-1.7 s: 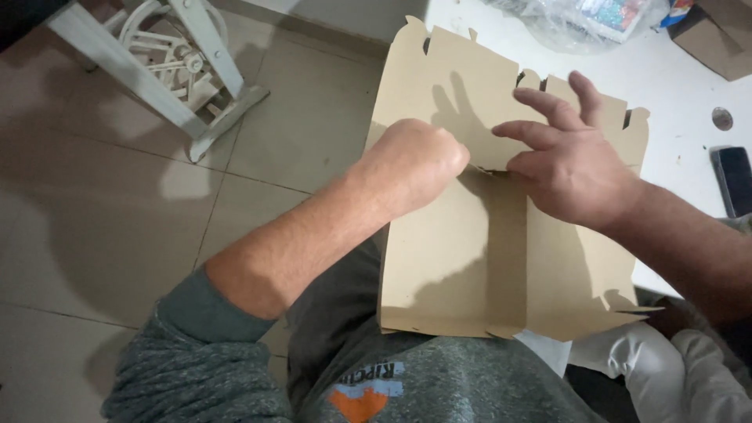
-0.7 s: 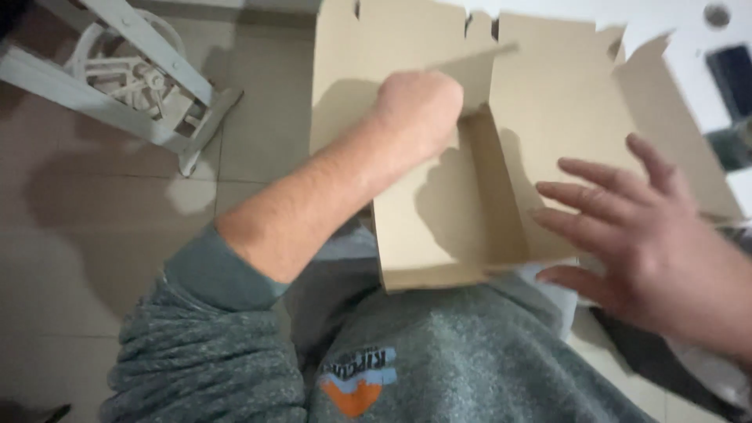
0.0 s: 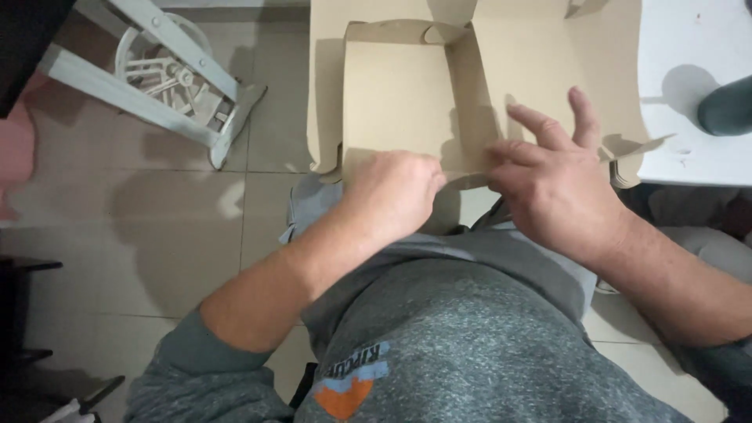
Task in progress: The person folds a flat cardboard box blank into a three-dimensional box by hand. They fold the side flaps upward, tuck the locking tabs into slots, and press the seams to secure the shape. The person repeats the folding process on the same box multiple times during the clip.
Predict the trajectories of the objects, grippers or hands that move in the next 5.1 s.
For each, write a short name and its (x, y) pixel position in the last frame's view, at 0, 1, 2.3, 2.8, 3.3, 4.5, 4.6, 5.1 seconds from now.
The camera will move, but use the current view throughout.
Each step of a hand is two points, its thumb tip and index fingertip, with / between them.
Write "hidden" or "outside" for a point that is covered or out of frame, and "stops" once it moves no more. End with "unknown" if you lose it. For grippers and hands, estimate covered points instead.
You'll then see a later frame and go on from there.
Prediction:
brown cardboard box with hinged lid: (488, 94) (467, 83) (466, 85) (451, 77) (481, 90) (434, 59) (430, 74) (391, 61)
left hand: (439, 182)/(434, 186) (413, 190)/(421, 189) (415, 181)/(416, 184) (415, 185)/(415, 189) (418, 17)/(419, 14) (314, 135)/(299, 78) (320, 141)/(327, 102) (428, 199)/(422, 197)
right hand: (514, 179)/(505, 188) (486, 168)/(497, 174) (466, 170)/(466, 169) (479, 168)/(484, 169) (534, 214)/(563, 178) unknown

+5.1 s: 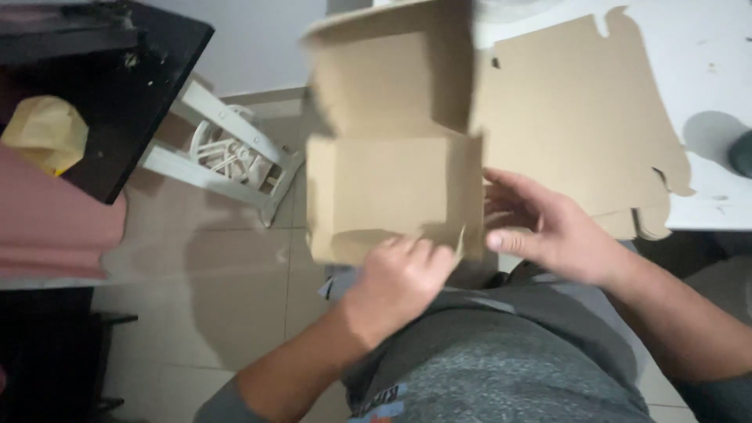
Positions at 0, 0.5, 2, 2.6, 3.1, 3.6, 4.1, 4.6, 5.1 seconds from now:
brown cardboard box with hinged lid: (397, 141) (419, 182) (408, 190) (416, 172) (434, 156) (434, 151) (426, 143) (428, 136) (466, 128)
left hand: (442, 258)/(436, 257) (521, 159)/(545, 136) (512, 152)/(516, 152) (498, 138)/(515, 138) (437, 256)/(433, 253) (450, 221)/(446, 230) (436, 226)/(449, 234) (469, 233)/(471, 229) (350, 195)/(289, 148)
right hand: (491, 244)/(484, 183) (539, 197)/(553, 178) (542, 170)/(536, 166) (474, 275)/(476, 239) (472, 278)/(475, 264) (493, 254)/(502, 249) (479, 237)/(487, 237) (485, 266)/(529, 192) (556, 185)/(585, 132)

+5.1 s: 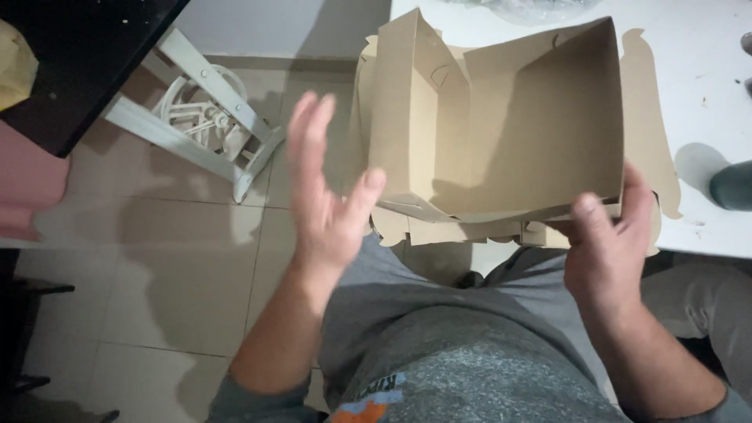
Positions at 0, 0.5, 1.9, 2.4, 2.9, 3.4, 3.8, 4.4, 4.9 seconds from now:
brown cardboard box with hinged lid: (493, 129) (536, 113) (524, 111) (529, 198) (515, 214) (609, 258) outside hidden hidden
left hand: (378, 179)/(325, 120) (480, 153)/(454, 95) (525, 165)/(505, 73) (460, 175)/(439, 108) (427, 236)/(383, 158) (592, 313)/(587, 162) (470, 202)/(450, 127) (382, 218)/(370, 196) (352, 214)/(344, 196)
right hand: (579, 198)/(610, 151) (606, 198)/(608, 140) (529, 217)/(589, 124) (647, 242)/(723, 129) (607, 285)/(689, 199) (618, 322)/(727, 201) outside outside (534, 324)/(542, 310)

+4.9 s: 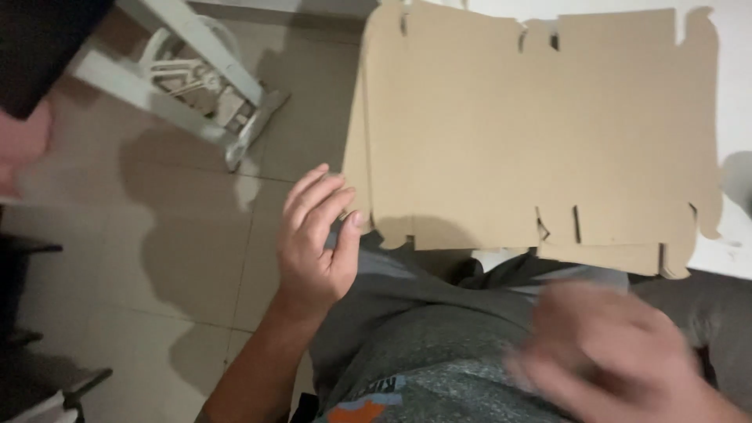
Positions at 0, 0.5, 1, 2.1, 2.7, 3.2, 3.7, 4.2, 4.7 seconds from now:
flat brown cardboard box blank: (541, 129) (509, 143) (497, 142) (521, 149) (524, 141) (509, 158) (504, 159) (500, 161) (519, 153)
left hand: (356, 212)/(349, 192) (404, 258)/(401, 213) (400, 228)/(403, 221) (427, 232)/(407, 167) (404, 221)/(407, 168) (406, 263)/(413, 237) (425, 259)/(427, 244) (431, 241)/(430, 241) (433, 210)/(428, 202)
right hand: (540, 335)/(550, 321) (442, 246)/(437, 207) (467, 239)/(453, 215) (457, 230)/(490, 181) (482, 228)/(499, 194) (483, 266)/(476, 247) (460, 269)/(459, 238) (462, 254)/(459, 234) (466, 215)/(480, 215)

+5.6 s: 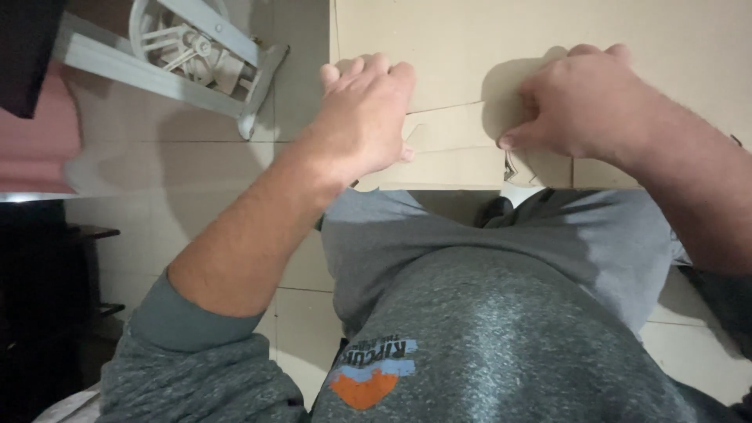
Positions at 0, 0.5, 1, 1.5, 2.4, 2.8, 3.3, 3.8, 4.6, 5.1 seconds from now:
flat brown cardboard box blank: (541, 47) (536, 44) (530, 42) (523, 45) (521, 38) (522, 36) (523, 39) (515, 31) (541, 30) (548, 15)
left hand: (415, 160)/(399, 97) (468, 153)/(450, 79) (479, 127)/(467, 126) (474, 144)/(465, 127) (453, 143)/(420, 129) (451, 146)/(427, 81) (425, 155)/(400, 83) (405, 156)/(397, 102) (498, 152)/(483, 62) (484, 112)/(474, 101)
right hand: (507, 145)/(542, 116) (513, 132)/(531, 119) (504, 126)/(521, 114) (500, 135)/(521, 128) (484, 143)/(509, 105) (505, 142)/(522, 107) (510, 146)/(521, 107) (517, 152)/(530, 112) (517, 122)/(510, 92) (535, 185)/(550, 96)

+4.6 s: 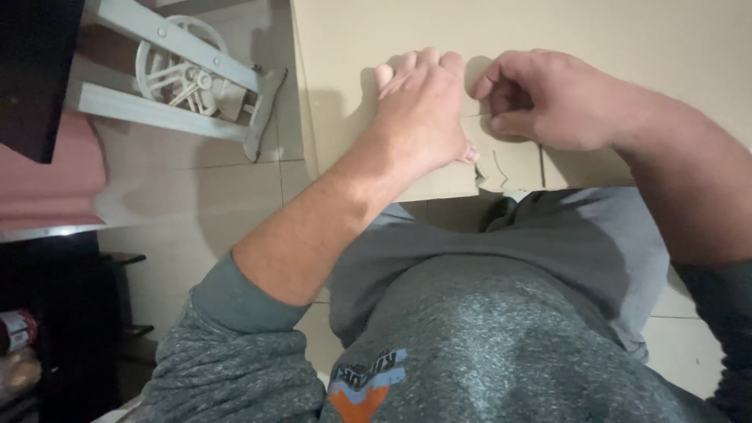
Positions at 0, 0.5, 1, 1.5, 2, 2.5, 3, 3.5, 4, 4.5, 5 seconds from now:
flat brown cardboard box blank: (505, 35) (506, 22) (493, 28) (495, 30) (498, 29) (483, 37) (474, 28) (465, 26) (472, 23) (467, 25) (446, 26)
left hand: (476, 157)/(453, 72) (455, 120)/(447, 110) (464, 111)/(451, 119) (469, 135)/(438, 93) (466, 144)/(452, 64) (511, 122)/(502, 126) (484, 167)/(510, 131) (492, 138)/(461, 73) (599, 138)/(571, 65) (558, 134)/(536, 104) (538, 141)/(522, 57)
right hand: (493, 126)/(484, 98) (514, 187)/(517, 100) (519, 179)/(515, 120) (508, 124)/(537, 87) (542, 126)/(549, 67) (567, 186)/(586, 101) (548, 170)/(538, 139) (584, 121)/(615, 77) (664, 111)/(682, 57) (606, 141)/(630, 134) (609, 152)/(643, 104)

